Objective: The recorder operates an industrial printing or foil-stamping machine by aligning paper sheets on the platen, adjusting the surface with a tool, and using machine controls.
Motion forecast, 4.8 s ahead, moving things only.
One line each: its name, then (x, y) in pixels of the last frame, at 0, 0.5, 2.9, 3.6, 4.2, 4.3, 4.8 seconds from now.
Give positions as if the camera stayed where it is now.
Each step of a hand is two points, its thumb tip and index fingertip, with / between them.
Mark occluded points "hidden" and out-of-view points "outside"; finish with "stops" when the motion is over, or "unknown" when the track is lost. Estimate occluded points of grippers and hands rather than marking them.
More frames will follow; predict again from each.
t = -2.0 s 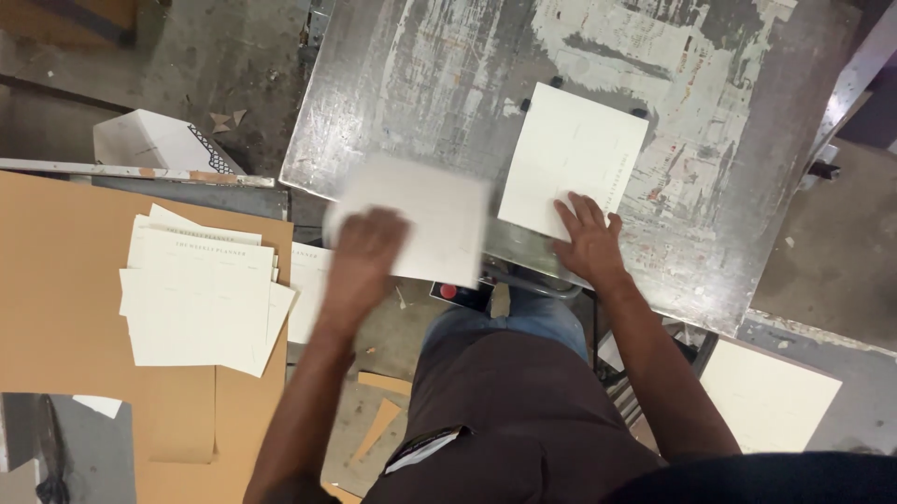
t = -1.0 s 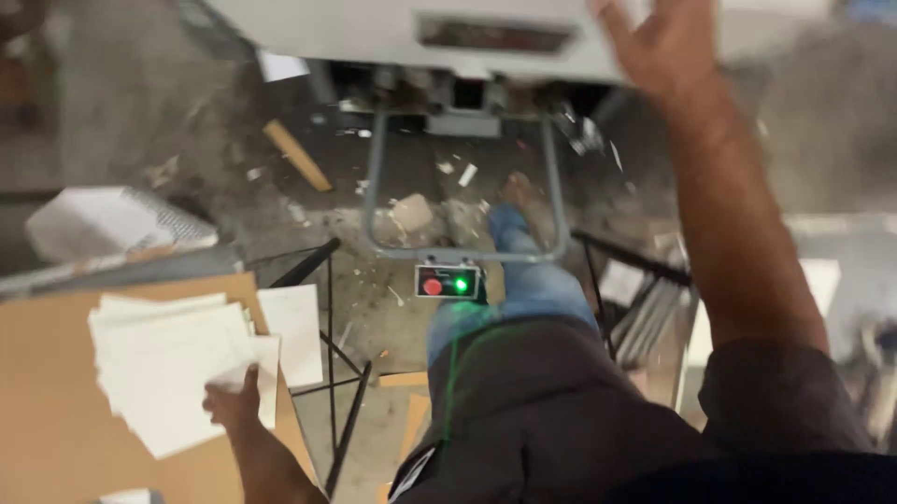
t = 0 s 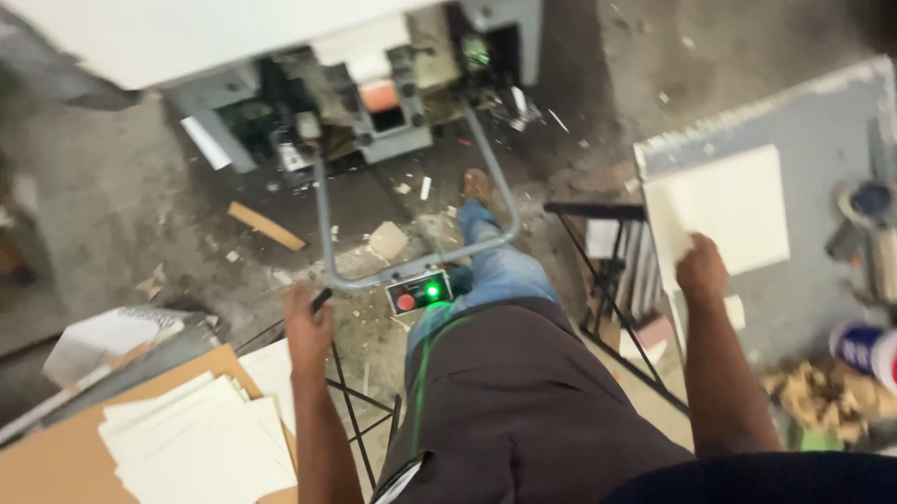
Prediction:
white printed planner sheet: hidden (328, 206) (328, 206) (328, 206) (328, 206) (328, 206) (346, 215)
white printed planner sheet: (719, 214) (683, 69) hidden (696, 106) (709, 93) (702, 83) (660, 70)
left hand: (324, 300)/(303, 284) (397, 186)/(389, 150) (388, 88)/(344, 27) (422, 321)/(420, 302) (422, 229)/(404, 190) (434, 248)/(407, 205) (438, 259)/(407, 218)
right hand: (695, 253)/(699, 232) (660, 156)/(659, 134) unknown

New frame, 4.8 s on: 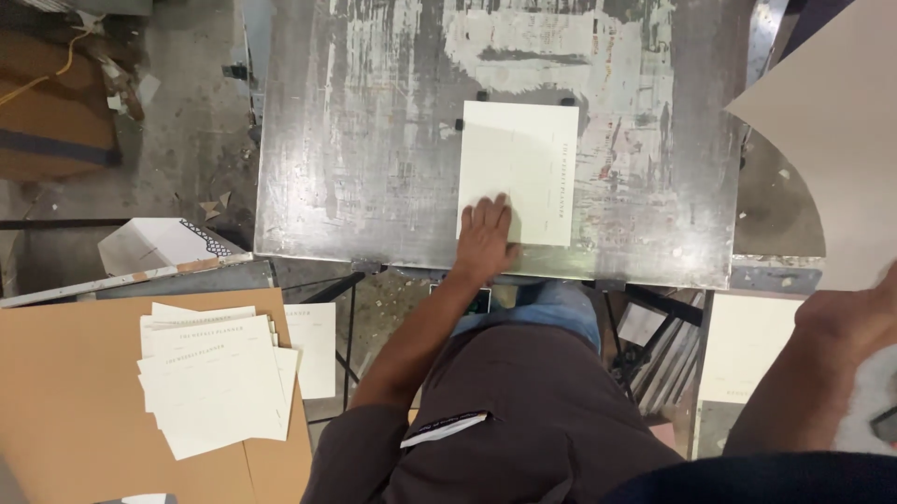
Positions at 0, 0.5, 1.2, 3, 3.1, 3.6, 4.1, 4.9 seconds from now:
white printed planner sheet: (517, 172) (529, 163) (508, 207) (25, 406) (90, 401) (216, 378) stops
white printed planner sheet: (841, 140) (853, 162) (829, 154) (537, 160) (536, 160) (535, 163) (537, 175) (518, 168)
left hand: (525, 255)/(509, 208) (525, 224)/(542, 198) (499, 272)/(515, 239) (44, 457)/(33, 456) (133, 432)/(114, 433) (264, 372)/(251, 360) (324, 344)/(299, 333) (411, 319)/(408, 311)
right hand: outside/(889, 201) outside (875, 242)/(873, 230) (543, 234)/(525, 205) (544, 232)/(526, 202) (521, 241)/(530, 196) (524, 199)/(542, 162) (733, 336)/(793, 323)

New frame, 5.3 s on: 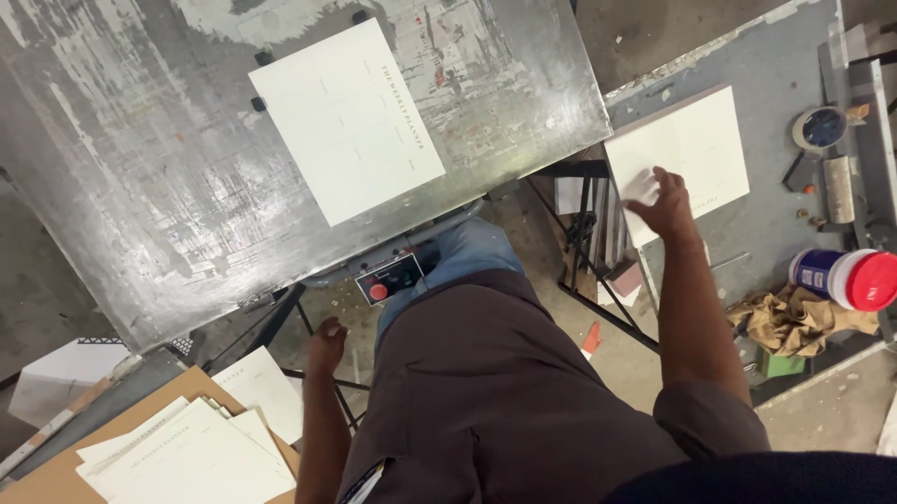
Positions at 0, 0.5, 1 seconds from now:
white printed planner sheet: (680, 162) (683, 155) (395, 103)
left hand: (344, 326)/(337, 315) (345, 328)/(337, 318) (366, 307)/(369, 304)
right hand: (623, 198)/(652, 166) (661, 182)/(657, 169) (408, 200)/(383, 192)

